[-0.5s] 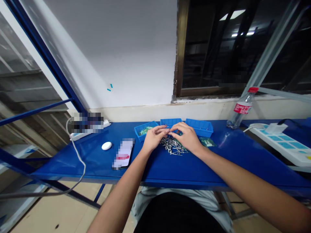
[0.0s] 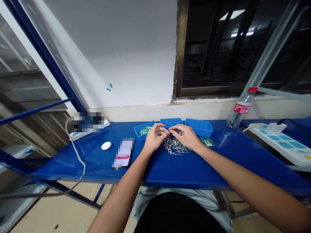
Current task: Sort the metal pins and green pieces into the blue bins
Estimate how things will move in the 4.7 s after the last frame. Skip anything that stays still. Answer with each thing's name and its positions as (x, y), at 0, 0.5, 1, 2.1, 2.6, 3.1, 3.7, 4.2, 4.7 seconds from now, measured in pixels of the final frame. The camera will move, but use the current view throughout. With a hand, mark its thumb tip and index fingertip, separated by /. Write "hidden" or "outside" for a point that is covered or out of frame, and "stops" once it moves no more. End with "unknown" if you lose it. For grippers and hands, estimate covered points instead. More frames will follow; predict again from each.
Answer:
metal pin: (169, 131) (178, 124) hidden hidden hidden hidden hidden hidden hidden
left hand: (169, 133)/(165, 127) (168, 131)/(163, 123) (160, 126)/(160, 124) (170, 132)/(171, 132) (170, 133)/(171, 133) (170, 136)/(170, 133) (169, 133)/(167, 127) (163, 129)/(162, 125) (164, 130)/(163, 126)
right hand: (172, 131)/(169, 130) (177, 125)/(176, 126) (172, 140)/(168, 141) (171, 134)/(171, 135) (174, 132)/(170, 131) (171, 133)/(170, 132) (172, 132)/(170, 129) (174, 133)/(172, 132) (175, 137)/(170, 136)

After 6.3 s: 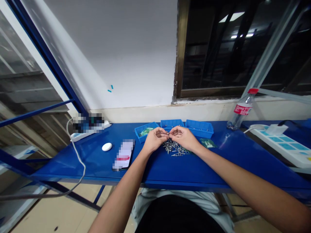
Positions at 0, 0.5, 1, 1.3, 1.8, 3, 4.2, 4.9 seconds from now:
flat green piece: hidden hidden hidden hidden hidden (180, 139) (170, 132) (172, 133)
left hand: (170, 138)/(166, 134) (170, 135)/(169, 132) (168, 134)/(165, 127) (169, 140)/(168, 134) (169, 135)/(165, 125) (162, 129)/(161, 125) (172, 137)/(168, 131) (171, 135)/(173, 133)
right hand: (169, 136)/(170, 134) (172, 134)/(171, 131) (169, 136)/(168, 134) (169, 136)/(171, 138) (170, 137)/(170, 140) (175, 143)/(175, 141) (172, 137)/(172, 133) (174, 128)/(171, 131)

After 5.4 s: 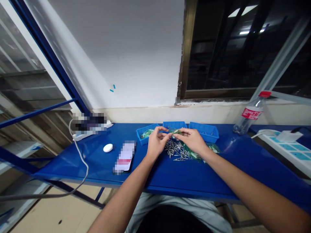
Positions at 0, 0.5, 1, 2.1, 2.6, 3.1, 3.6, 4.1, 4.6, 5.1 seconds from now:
left hand: (172, 135)/(168, 131) (171, 136)/(172, 131) (172, 137)/(169, 127) (154, 132)/(157, 129) (163, 135)/(168, 128) (169, 138)/(175, 132) (168, 137)/(174, 132) (166, 135)/(170, 130) (163, 131)/(166, 130) (170, 138)/(173, 134)
right hand: (175, 136)/(174, 134) (175, 138)/(172, 134) (175, 137)/(176, 134) (177, 141)/(174, 141) (169, 154)/(168, 155) (172, 151)/(171, 152) (170, 155)/(169, 155) (171, 145)/(169, 143) (170, 148)/(168, 147) (175, 140)/(172, 140)

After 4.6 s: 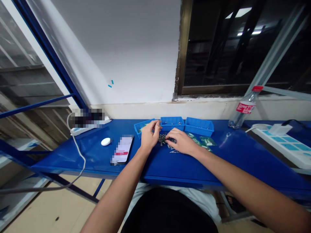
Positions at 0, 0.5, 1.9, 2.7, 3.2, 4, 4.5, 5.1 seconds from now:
metal pin: hidden (167, 129) (169, 132) (170, 131) (169, 131) (172, 126) (180, 122) hidden
left hand: (159, 124)/(162, 123) (166, 131)/(169, 128) (168, 135)/(169, 133) (170, 133)/(171, 134) (169, 133)/(168, 129) (168, 132)/(167, 129) (166, 131)/(167, 130) (164, 128)/(165, 129)
right hand: (166, 141)/(164, 140) (171, 133)/(168, 133) (170, 133)/(170, 131) (171, 133)/(170, 132) (169, 133)/(170, 128) (174, 128)/(171, 125) (180, 123)/(178, 123) (168, 142)/(164, 143)

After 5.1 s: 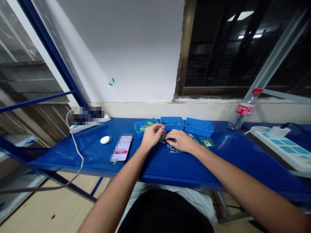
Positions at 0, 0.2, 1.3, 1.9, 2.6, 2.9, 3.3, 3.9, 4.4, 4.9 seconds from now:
metal pin: hidden hidden (167, 130) (168, 130) (175, 123) hidden hidden hidden hidden hidden
flat green piece: hidden hidden hidden hidden hidden hidden hidden (180, 122) (168, 126) (168, 128)
left hand: (165, 127)/(165, 128) (165, 127)/(165, 129) (166, 130)/(168, 131) (167, 131)/(169, 129) (168, 129)/(168, 129) (164, 125)/(163, 126) (166, 128)/(166, 128) (169, 129)/(171, 125) (172, 134)/(171, 128) (170, 132)/(170, 130)
right hand: (167, 141)/(164, 142) (168, 142)/(165, 142) (173, 134)/(168, 132) (170, 131)/(170, 129) (177, 125)/(173, 122) (181, 123)/(179, 119) (173, 134)/(174, 135) (179, 123)/(178, 126) (172, 128)/(172, 125) (171, 131)/(171, 128)

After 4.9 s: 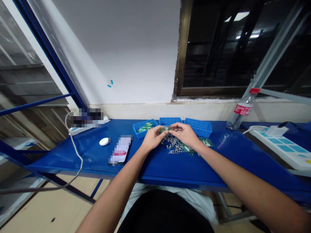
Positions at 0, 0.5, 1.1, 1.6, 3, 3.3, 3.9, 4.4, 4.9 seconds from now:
flat green piece: (166, 129) (149, 123) (149, 125) (149, 125) (149, 125) (149, 125) (149, 125) (149, 125) hidden
metal pin: hidden hidden hidden hidden (166, 133) (166, 132) (168, 132) (167, 132) (178, 119)
left hand: (169, 133)/(169, 131) (149, 126)/(152, 119) (152, 126)/(149, 121) (162, 132)/(165, 126) (167, 137)/(169, 132) (166, 137)/(168, 128) (168, 134)/(169, 135) (165, 134)/(167, 133) (160, 129)/(163, 128)
right hand: (170, 132)/(170, 129) (170, 133)/(169, 132) (162, 144)/(161, 143) (168, 136)/(164, 135) (168, 134)/(167, 134) (168, 136)/(166, 135) (171, 133)/(168, 133) (169, 134)/(168, 132) (179, 122)/(176, 118)

